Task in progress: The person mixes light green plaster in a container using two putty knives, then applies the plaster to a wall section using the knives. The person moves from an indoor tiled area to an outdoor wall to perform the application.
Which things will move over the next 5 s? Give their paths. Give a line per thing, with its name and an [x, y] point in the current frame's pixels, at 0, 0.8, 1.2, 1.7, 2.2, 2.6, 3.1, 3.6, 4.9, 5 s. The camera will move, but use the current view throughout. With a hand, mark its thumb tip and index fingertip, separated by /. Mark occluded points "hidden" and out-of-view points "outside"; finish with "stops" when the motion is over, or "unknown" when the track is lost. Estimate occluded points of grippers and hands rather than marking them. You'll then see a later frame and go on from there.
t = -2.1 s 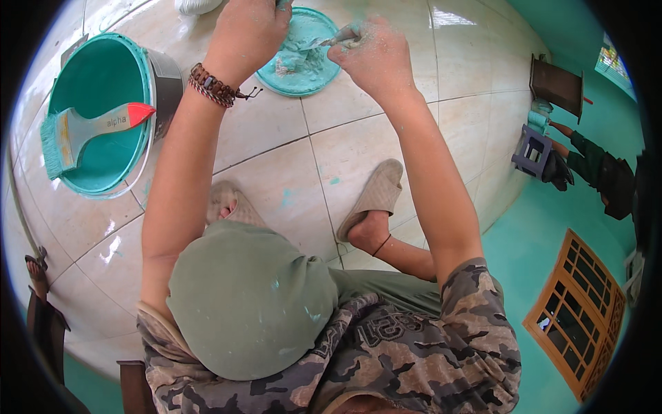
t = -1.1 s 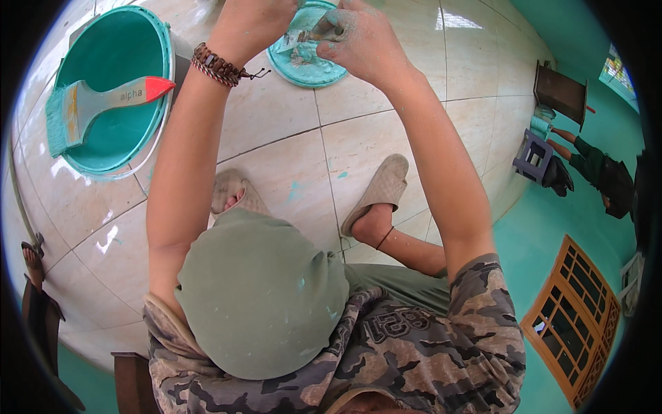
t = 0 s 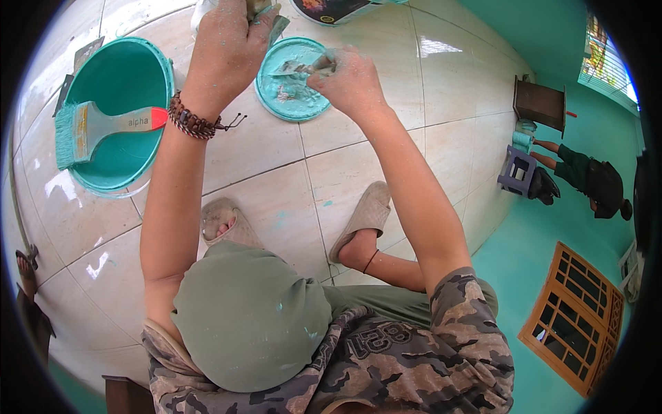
wide putty knife with pale wooden handle: [267, 16] [267, 38] [270, 48] [267, 41] [272, 49] [282, 43] hidden hidden hidden hidden
narrow plaster-covered putty knife: [307, 69] [326, 70] [316, 69] [329, 67] [313, 66] [312, 72] [324, 61] [328, 76] [340, 132] [337, 137]
left hand: [268, 6]/outside [273, 34]/[264, 19] [269, 30]/[262, 14] [268, 31]/[263, 11] [272, 31]/[264, 15] [282, 34]/[275, 20] [268, 32]/[262, 16] [280, 34]/[272, 18] stops
right hand: [311, 78]/[319, 68] [331, 77]/[342, 71] [324, 75]/[333, 65] [332, 77]/[341, 69] [319, 75]/[330, 68] [313, 78]/[324, 72] [322, 69]/[333, 63] [334, 83]/[344, 77] [350, 149]/[357, 139] [342, 157]/[351, 147]

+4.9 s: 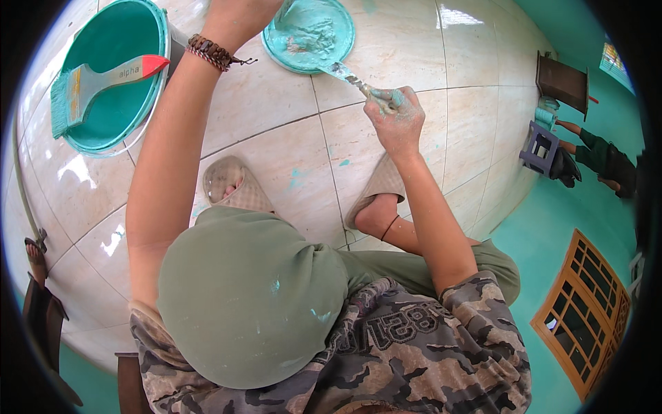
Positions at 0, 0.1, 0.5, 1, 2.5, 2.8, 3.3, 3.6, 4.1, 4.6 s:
wide putty knife with pale wooden handle: hidden hidden hidden [290, 22] [280, 7] [280, 9] outside outside outside outside
narrow plaster-covered putty knife: [358, 84] [355, 89] [350, 80] [339, 26] [315, 7] [342, 13] [338, 12] [360, 13] [334, 16] [351, 32]
right hand: [369, 102]/[376, 91] [360, 111]/[370, 101] [354, 104]/[363, 96] [349, 34]/[355, 24] [320, 9]/[330, 3] [353, 13]/[366, 7] [342, 17]/[354, 10] [363, 19]/[375, 15] [343, 18]/[353, 14] [365, 39]/[373, 33]

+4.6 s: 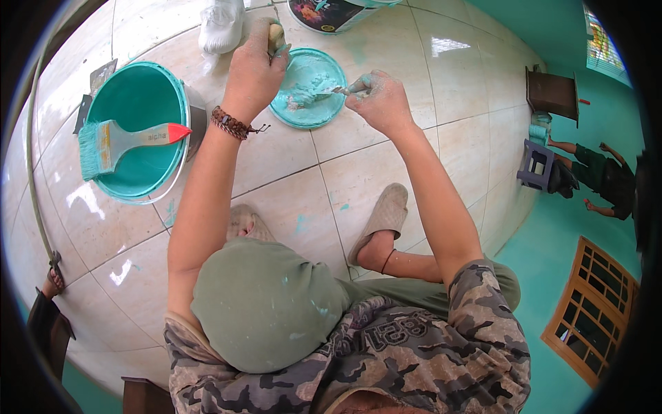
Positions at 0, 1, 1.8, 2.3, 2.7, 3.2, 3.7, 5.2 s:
wide putty knife with pale wooden handle: [278, 43] [281, 50] [282, 60] [280, 57] [285, 56] [289, 51] [286, 47] hidden
narrow plaster-covered putty knife: [343, 90] [351, 86] [361, 65] [335, 69] [336, 78] [331, 73] [325, 62] [351, 82]
left hand: [289, 49]/[278, 28] [288, 47]/[273, 25] [279, 54]/[269, 37] [280, 54]/[266, 47] [281, 49]/[275, 40] [292, 52]/[286, 49] [286, 46]/[281, 46] [290, 40]/[283, 39]
right hand: [356, 96]/[363, 89] [367, 92]/[366, 78] [380, 70]/[376, 57] [358, 68]/[349, 58] [355, 81]/[344, 69] [324, 82]/[330, 71] [319, 69]/[325, 63] [344, 75]/[353, 82]

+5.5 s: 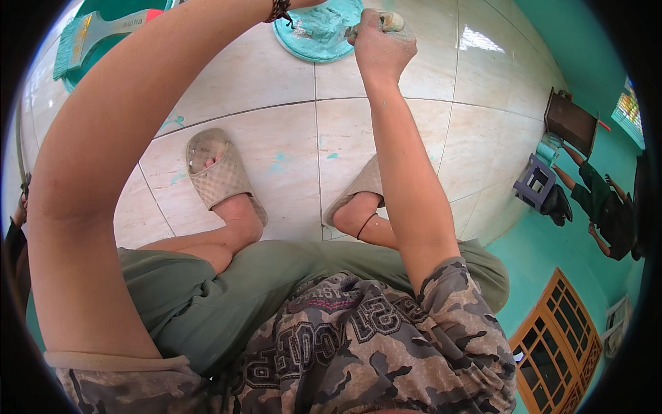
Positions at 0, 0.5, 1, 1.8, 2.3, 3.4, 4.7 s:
wide putty knife with pale wooden handle: hidden [299, 1] outside outside outside outside [279, 46]
narrow plaster-covered putty knife: [360, 29] [379, 57] [347, 68] [376, 49] [354, 51] [357, 46] [401, 22]
left hand: outside outside outside outside outside outside [246, 93]/[251, 58]
right hand: [370, 16]/[366, 28] [405, 54]/[400, 59] [379, 74]/[371, 74] [407, 57]/[400, 58] [386, 60]/[378, 60] [381, 47]/[376, 50] [440, 44]/[437, 22]

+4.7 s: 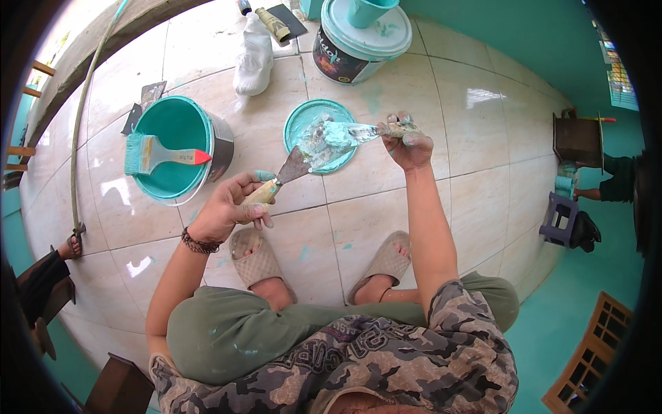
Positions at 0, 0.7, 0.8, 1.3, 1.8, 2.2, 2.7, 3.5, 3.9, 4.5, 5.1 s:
wide putty knife with pale wooden handle: [284, 176] [293, 173] [290, 163] [288, 181] [283, 185] [274, 173] [291, 178] [287, 168] [296, 164] [292, 167] [296, 162]
narrow plaster-covered putty knife: [375, 130] [414, 110] [421, 102] [410, 122] [421, 122] [437, 96] [403, 128] [429, 101] [403, 104] [422, 109] [397, 91]
left hand: [266, 211]/[269, 183] [265, 215]/[269, 187] [272, 205]/[274, 182] [276, 218]/[279, 199] [267, 221]/[270, 201] [259, 211]/[266, 191] [272, 215]/[280, 194] [263, 205]/[276, 194] [272, 198]/[288, 190] [269, 200]/[283, 189] [275, 193]/[286, 185]
right hand: [409, 140]/[404, 120] [443, 123]/[434, 95] [448, 123]/[438, 94] [431, 132]/[422, 109] [446, 131]/[438, 111] [465, 116]/[447, 108] [417, 111]/[419, 136] [461, 109]/[436, 110] [424, 125]/[422, 102] [439, 124]/[440, 102] [430, 104]/[409, 108]

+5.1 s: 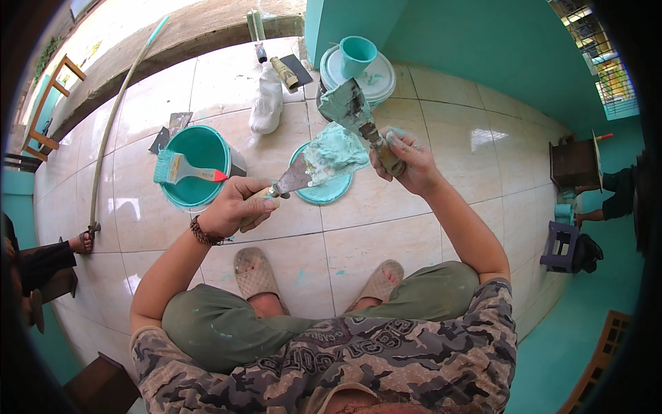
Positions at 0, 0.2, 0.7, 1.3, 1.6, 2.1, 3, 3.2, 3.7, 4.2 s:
wide putty knife with pale wooden handle: [290, 181] [284, 179] [285, 179] [279, 178] [266, 170] [280, 183] [278, 171] [278, 167] [283, 174] [255, 174]
narrow plaster-covered putty knife: [367, 128] [372, 131] [358, 125] [378, 138] [383, 143] [374, 158] [395, 123] [396, 125] [383, 132] [377, 242]
left hand: [272, 202]/[282, 200] [266, 201]/[278, 197] [267, 202]/[278, 201] [257, 203]/[272, 200] [245, 198]/[262, 192] [260, 208]/[272, 204] [256, 197]/[269, 195] [258, 192]/[271, 189] [263, 197]/[273, 196] [241, 196]/[249, 187]
right hand: [393, 136]/[378, 141] [397, 138]/[383, 145] [378, 147]/[374, 129] [390, 154]/[390, 139] [400, 156]/[399, 144] [394, 143]/[377, 162] [421, 134]/[401, 137] [408, 144]/[395, 125] [394, 152]/[390, 134] [382, 251]/[386, 242]

